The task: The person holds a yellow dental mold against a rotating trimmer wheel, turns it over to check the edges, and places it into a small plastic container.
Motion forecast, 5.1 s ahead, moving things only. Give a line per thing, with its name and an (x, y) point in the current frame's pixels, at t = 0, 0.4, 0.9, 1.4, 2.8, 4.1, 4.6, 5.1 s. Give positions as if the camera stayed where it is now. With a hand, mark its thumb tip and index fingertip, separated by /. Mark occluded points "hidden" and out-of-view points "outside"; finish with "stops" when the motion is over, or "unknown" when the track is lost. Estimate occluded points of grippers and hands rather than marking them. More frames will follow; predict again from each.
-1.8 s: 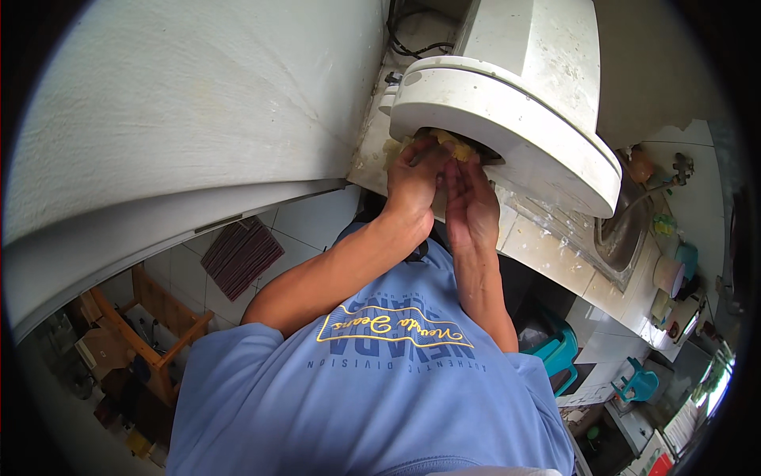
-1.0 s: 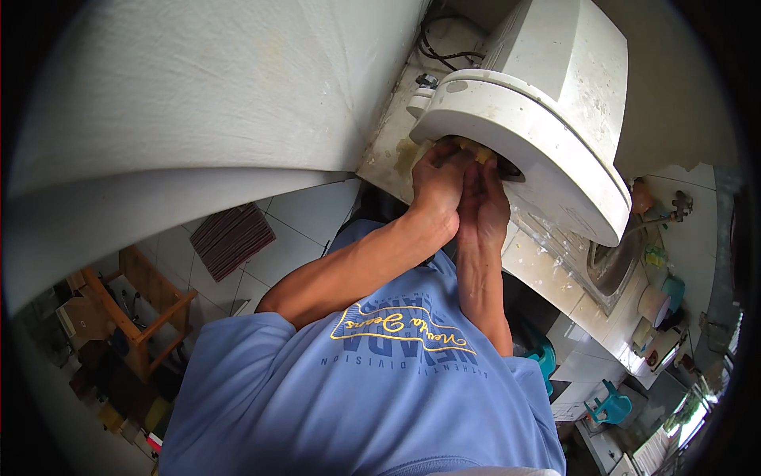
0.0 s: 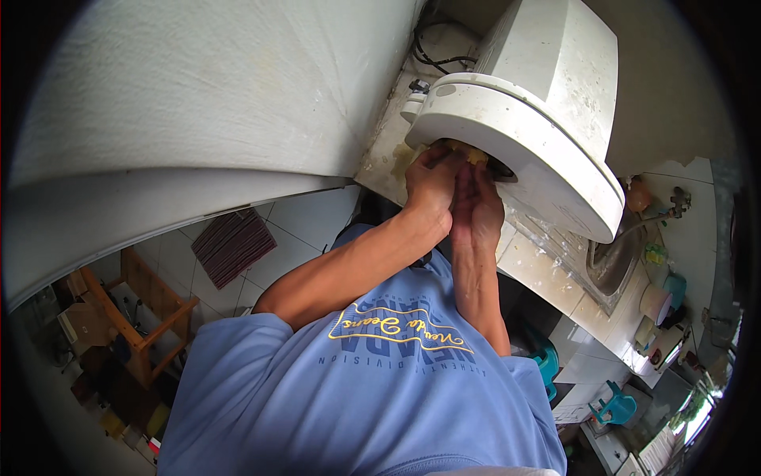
yellow horseshoe-shaped dental mold: (470, 152) (470, 152) (471, 152) (474, 153) (513, 240) (609, 318) (645, 332) (624, 358)
left hand: (463, 148)/(457, 146) (461, 144)/(452, 144) (464, 144)/(454, 144) (465, 146)/(456, 145) (505, 244)/(503, 224) (618, 294)/(621, 278) (687, 310)/(692, 285) (659, 260)/(659, 237)
right hand: (481, 169)/(479, 161) (478, 165)/(478, 158) (478, 165)/(480, 158) (481, 167)/(481, 159) (499, 254)/(511, 235) (606, 317)/(605, 314) (638, 335)/(641, 325) (621, 355)/(623, 347)

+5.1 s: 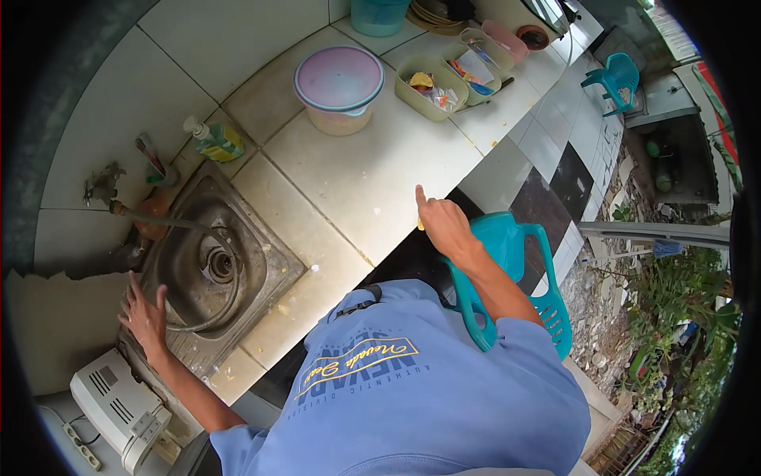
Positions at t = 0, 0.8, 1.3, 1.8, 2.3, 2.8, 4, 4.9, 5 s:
yellow horseshoe-shaped dental mold: (421, 223) (529, 74) (481, 59) (484, 57) (484, 57) hidden hidden hidden hidden
yellow dental mold with teeth: hidden (511, 53) (511, 53) (500, 59) (505, 29) (264, 434) (180, 471) (153, 444) (153, 444)
left hand: (135, 298)/(127, 277) (254, 280)/(236, 276) (307, 307)/(287, 307) (311, 318)/(293, 318) (272, 419)/(239, 398) (254, 460)/(241, 453) (186, 475)/(181, 465) (154, 445)/(154, 437) (154, 445)/(154, 437)
right hand: (419, 220)/(412, 201) (529, 81)/(530, 68) (484, 58)/(485, 51) (505, 61)/(503, 55) (512, 35)/(510, 33) (262, 413)/(247, 410) (180, 462)/(176, 455) (153, 439)/(158, 436) (153, 439)/(158, 436)

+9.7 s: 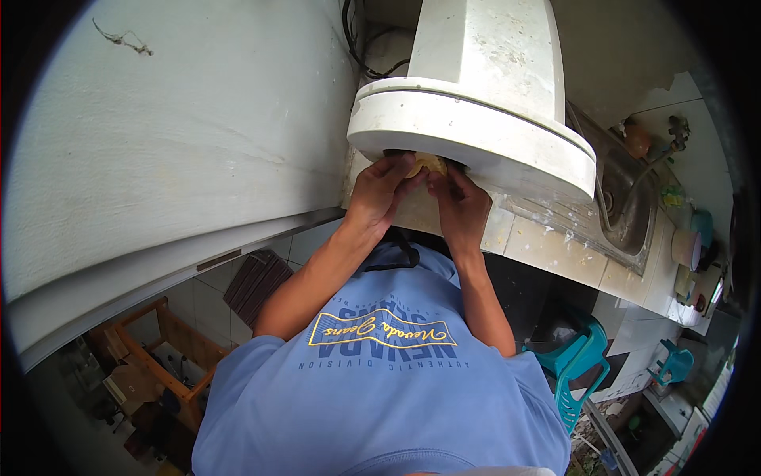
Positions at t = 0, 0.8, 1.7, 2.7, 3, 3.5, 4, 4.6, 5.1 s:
yellow dental mold with teeth: (427, 163) (423, 163) hidden (462, 225) (462, 205) (431, 170) (428, 171) stops
left hand: (408, 158)/(415, 156) (405, 160)/(412, 158) (423, 194)/(424, 181) (421, 214)/(426, 201) (438, 193)/(444, 182) (418, 161)/(424, 160) (414, 160)/(420, 160) (409, 161)/(415, 163) (407, 155)/(412, 156)
right hand: (437, 176)/(440, 165) (434, 176)/(441, 162) (440, 206)/(447, 185) (467, 235)/(474, 212) (462, 221)/(473, 201) (431, 184)/(441, 169) (427, 182)/(436, 169) (423, 183)/(434, 161) (424, 178)/(437, 160)

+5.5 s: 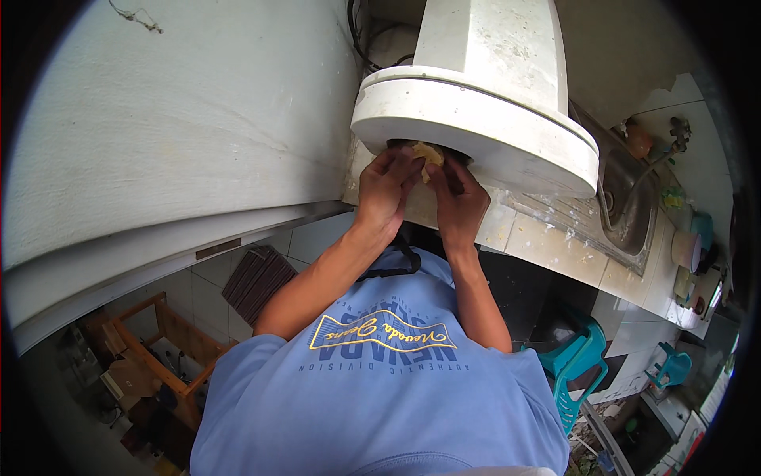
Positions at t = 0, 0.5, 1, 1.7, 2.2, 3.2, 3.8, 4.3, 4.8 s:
yellow dental mold with teeth: (427, 156) (421, 174) (439, 176) (429, 174) (435, 180) (426, 152) stops
left hand: (407, 151)/(411, 148) (417, 182)/(404, 148) (427, 204)/(411, 159) (415, 165)/(419, 158) (424, 183)/(408, 156) (415, 153)/(413, 149) (413, 144)/(407, 143) (413, 145)/(408, 145) (410, 151)/(409, 147)
right hand: (430, 170)/(441, 156) (437, 192)/(452, 164) (448, 180)/(442, 172) (435, 191)/(456, 171) (434, 196)/(449, 166) (441, 165)/(442, 159) (437, 154)/(440, 152) (439, 156)/(442, 152) (439, 161)/(443, 153)

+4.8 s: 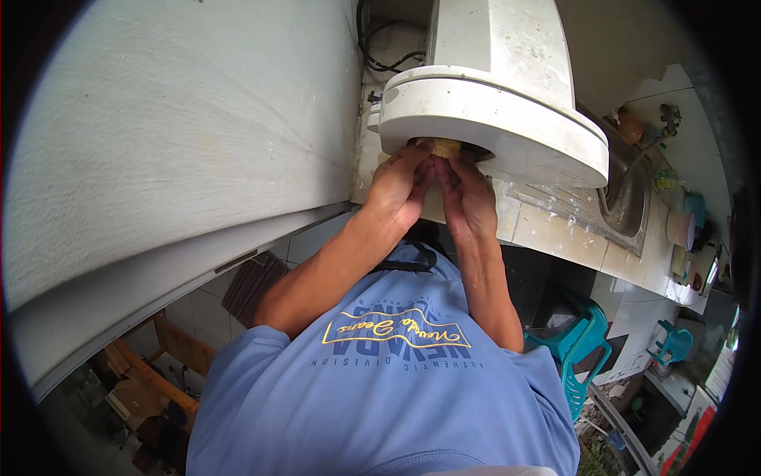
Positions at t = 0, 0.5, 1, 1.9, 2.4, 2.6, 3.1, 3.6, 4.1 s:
yellow dental mold with teeth: (444, 148) (437, 148) (433, 147) (437, 149) (449, 161) (450, 164) (443, 147) (445, 152) (451, 151)
left hand: (426, 148)/(422, 144) (423, 152)/(423, 149) (419, 148)/(423, 144) (424, 147)/(423, 145) (433, 167)/(431, 153) (435, 173)/(430, 154) (426, 146)/(424, 145) (430, 146)/(426, 147) (438, 151)/(432, 147)
right hand: (455, 157)/(456, 149) (455, 159)/(455, 152) (452, 153)/(452, 146) (454, 151)/(454, 144) (463, 176)/(463, 161) (465, 181)/(468, 161) (453, 157)/(456, 150) (456, 158)/(458, 152) (461, 163)/(466, 153)

